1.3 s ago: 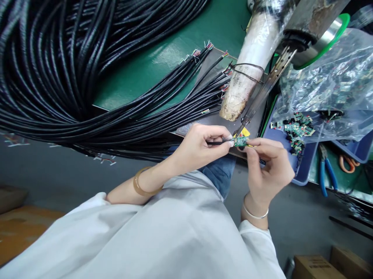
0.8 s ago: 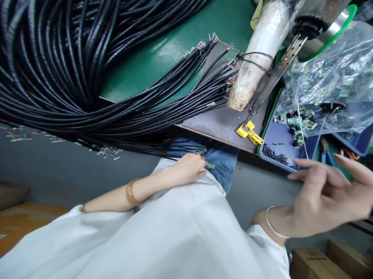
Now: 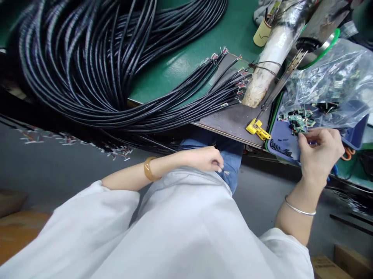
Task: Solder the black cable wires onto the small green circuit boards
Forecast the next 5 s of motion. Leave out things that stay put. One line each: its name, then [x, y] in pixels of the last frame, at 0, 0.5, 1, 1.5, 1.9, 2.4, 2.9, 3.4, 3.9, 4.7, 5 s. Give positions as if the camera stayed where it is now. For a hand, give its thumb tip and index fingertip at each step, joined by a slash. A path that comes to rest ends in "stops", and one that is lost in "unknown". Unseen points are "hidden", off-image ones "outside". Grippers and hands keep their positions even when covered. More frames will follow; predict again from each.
black cable: hidden [235, 137] [235, 135] [235, 135] [234, 135] [236, 134] [236, 128] [238, 123] [236, 126] [235, 130] [236, 125]
small green circuit board: hidden [277, 143] [263, 132] [265, 131] [255, 133] [262, 135] [257, 127] [260, 122] [257, 124] [256, 128] [257, 125]
thin silver solder wire: [297, 129] [283, 130] [274, 124] [266, 117] [263, 117] [267, 119] [265, 117] [265, 117] [264, 116] hidden hidden
left hand: [218, 168]/[217, 170] [247, 140]/[244, 140] [248, 138]/[245, 138] [247, 138]/[245, 139] [246, 137]/[242, 134] [250, 139]/[244, 137] [251, 132]/[247, 133] [254, 125]/[252, 125] [250, 129]/[246, 131] [249, 131]/[246, 135] [249, 127]/[247, 131]
right hand: [295, 137]/[305, 139] [282, 144]/[288, 148] [258, 143]/[261, 142] [266, 141]/[270, 140] [256, 141]/[259, 141] [260, 142]/[264, 144] [252, 137]/[253, 138] [255, 130]/[256, 131] [251, 136]/[253, 139] [256, 137]/[257, 134] [256, 134]/[258, 131]

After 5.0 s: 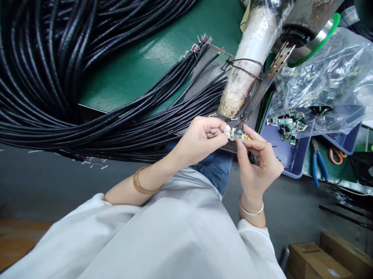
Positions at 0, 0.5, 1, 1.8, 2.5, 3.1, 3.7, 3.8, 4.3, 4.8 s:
black cable: [215, 135] [214, 132] [214, 136] [207, 149] [209, 153] [209, 143] [212, 143] [213, 140] [215, 135] [214, 135]
small green circuit board: [238, 135] [240, 133] [240, 133] [238, 146] [236, 149] [232, 139] [236, 139] [237, 136] stops
thin silver solder wire: hidden hidden hidden hidden [248, 133] [254, 141] hidden hidden hidden hidden
left hand: [230, 138]/[227, 142] [231, 138]/[229, 140] [232, 138]/[230, 144] [227, 151]/[225, 151] [224, 155]/[222, 156] [225, 146]/[222, 150] [229, 143]/[227, 150] [230, 139]/[228, 148] [233, 134]/[228, 144] [230, 139]/[222, 146]
right hand: [238, 145]/[240, 142] [239, 143]/[241, 141] [240, 142]/[240, 140] [248, 151]/[251, 151] [231, 159]/[226, 146] [236, 158]/[234, 145] [237, 147]/[238, 149] [237, 145]/[239, 149] [238, 142]/[239, 145] [238, 145]/[239, 149]

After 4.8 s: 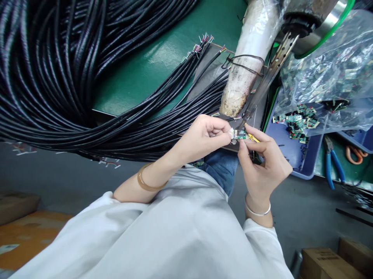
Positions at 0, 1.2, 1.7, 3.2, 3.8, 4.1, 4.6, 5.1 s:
black cable: [217, 135] [218, 134] [218, 138] [218, 140] [212, 141] [209, 152] stops
small green circuit board: [241, 135] [241, 137] [241, 137] [241, 138] [238, 149] [244, 154] [239, 152] [238, 152]
left hand: [233, 138]/[225, 146] [231, 138]/[223, 145] [231, 140]/[223, 149] [230, 142]/[227, 152] [232, 147]/[228, 146] [231, 156]/[233, 152] [228, 155]/[231, 155] [228, 155]/[230, 156]
right hand: [241, 145]/[242, 148] [270, 156]/[271, 151] [243, 146]/[243, 148] [247, 143]/[249, 145] [240, 153]/[245, 157] [254, 154]/[256, 154] [240, 158]/[235, 146] [241, 158]/[236, 147]

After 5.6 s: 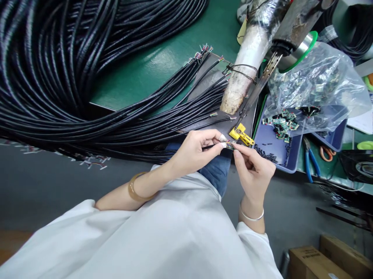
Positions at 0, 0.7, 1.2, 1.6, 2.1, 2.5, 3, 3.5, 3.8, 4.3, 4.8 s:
black cable: [209, 146] [213, 142] [215, 133] [214, 134] [213, 142] [210, 143] [210, 144] [210, 144] [214, 147] [214, 137] [216, 133]
small green circuit board: [233, 145] [236, 141] [240, 132] [238, 133] [239, 142] [240, 139] [237, 141] [237, 144] [237, 143] [236, 137] [239, 133]
thin silver solder wire: hidden hidden hidden hidden [258, 132] [254, 127] [254, 127] [253, 128] [249, 124] hidden hidden
left hand: [227, 146]/[227, 147] [229, 141]/[227, 141] [231, 132]/[229, 132] [230, 133]/[227, 133] [231, 143]/[230, 141] [230, 143]/[229, 142] [229, 144]/[228, 144] [229, 145]/[229, 146] [228, 148]/[229, 149] [230, 137]/[229, 137] [230, 133]/[230, 134]
right hand: [235, 154]/[231, 146] [236, 149]/[238, 149] [237, 141]/[240, 142] [236, 143]/[237, 146] [255, 147]/[257, 142] [234, 152]/[232, 139] [237, 152]/[234, 143] [235, 150]/[232, 145] [237, 147]/[237, 150] [240, 144]/[243, 146] [238, 140]/[240, 142]

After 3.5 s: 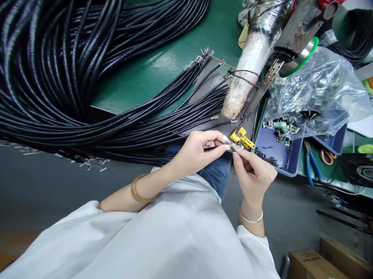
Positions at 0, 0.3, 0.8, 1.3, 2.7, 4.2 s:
black cable: [211, 148] [215, 151] [215, 140] [216, 137] [216, 138] [210, 143]
small green circuit board: [237, 147] [237, 146] [236, 141] [240, 137] [238, 138] [235, 145]
left hand: [229, 149]/[229, 149] [229, 151]/[229, 152] [230, 140]/[229, 140] [231, 137]/[231, 137] [231, 138]/[235, 143] [225, 144]/[226, 148]
right hand: [235, 154]/[232, 149] [238, 151]/[237, 154] [241, 148]/[243, 150] [238, 144]/[240, 146] [239, 144]/[238, 145] unknown

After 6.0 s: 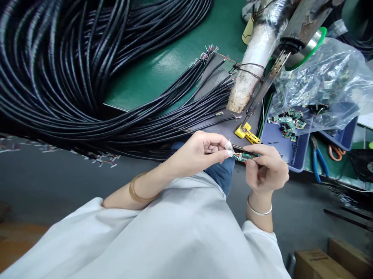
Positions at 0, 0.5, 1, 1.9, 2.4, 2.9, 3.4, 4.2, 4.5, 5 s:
black cable: [216, 151] [176, 173] [218, 148] [221, 149] [221, 145] [217, 138] [221, 132] [221, 131] [220, 133] [211, 158]
small green circuit board: [244, 157] [245, 219] [239, 143] [243, 144] [242, 140] [241, 133] [245, 127] [245, 128] [244, 130] [227, 157]
thin silver solder wire: [263, 124] [307, 136] [269, 116] [263, 126] [258, 132] [259, 121] [259, 118] [255, 118] [258, 120] hidden
left hand: [235, 155]/[230, 157] [225, 214]/[218, 226] [234, 154]/[227, 155] [231, 151]/[231, 154] [235, 150]/[236, 149] [234, 140]/[232, 145] [236, 133]/[232, 137] [237, 133]/[233, 138] [235, 135]/[231, 140] [222, 159]/[220, 162]
right hand: [247, 160]/[250, 163] [290, 181]/[290, 179] [277, 141]/[279, 143] [237, 151]/[240, 154] [276, 157]/[284, 148] [244, 146]/[246, 148] [245, 139]/[247, 140] [242, 138]/[243, 136] [241, 140]/[242, 140] unknown

